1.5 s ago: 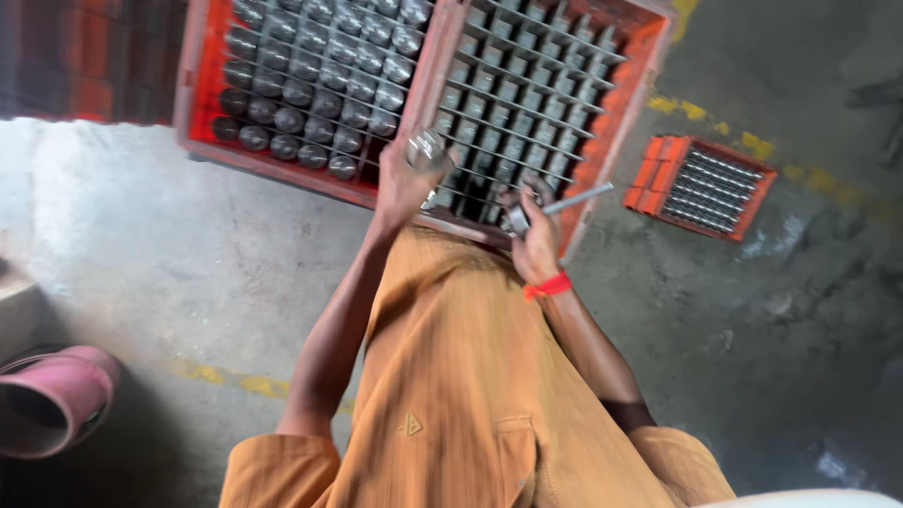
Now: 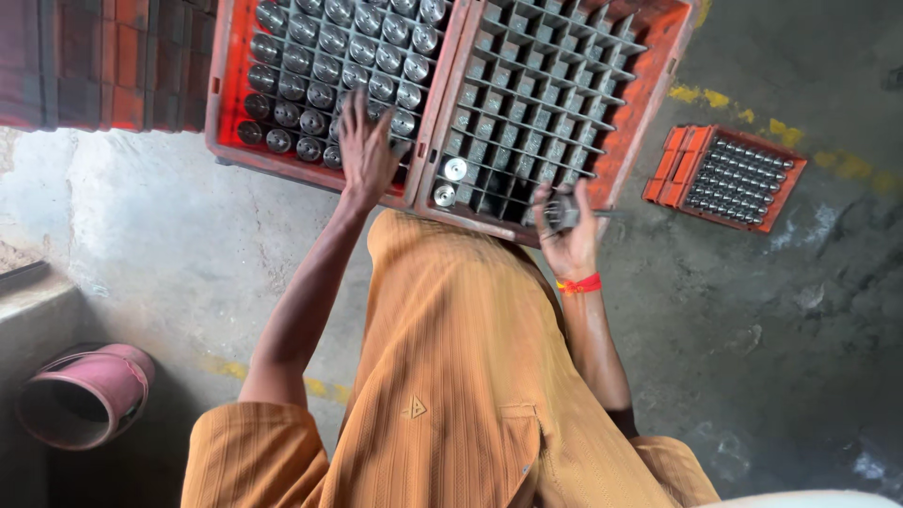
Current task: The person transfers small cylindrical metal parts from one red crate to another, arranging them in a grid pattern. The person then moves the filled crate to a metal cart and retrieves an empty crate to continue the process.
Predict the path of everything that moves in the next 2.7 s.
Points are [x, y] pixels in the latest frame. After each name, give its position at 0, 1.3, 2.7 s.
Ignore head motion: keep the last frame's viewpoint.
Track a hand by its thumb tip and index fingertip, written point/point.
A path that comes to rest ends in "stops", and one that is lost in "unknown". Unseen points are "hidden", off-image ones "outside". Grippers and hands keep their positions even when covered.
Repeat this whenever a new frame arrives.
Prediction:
metal gauge tool with rod handle: [567, 213] [552, 219] [621, 184]
small cylindrical metal part: [402, 124] [504, 226] [460, 146]
left hand: [401, 145]/[388, 112] [504, 248]/[497, 234] [310, 135]/[297, 161]
right hand: [584, 183]/[565, 194] [540, 190]/[543, 182] [591, 180]/[610, 151]

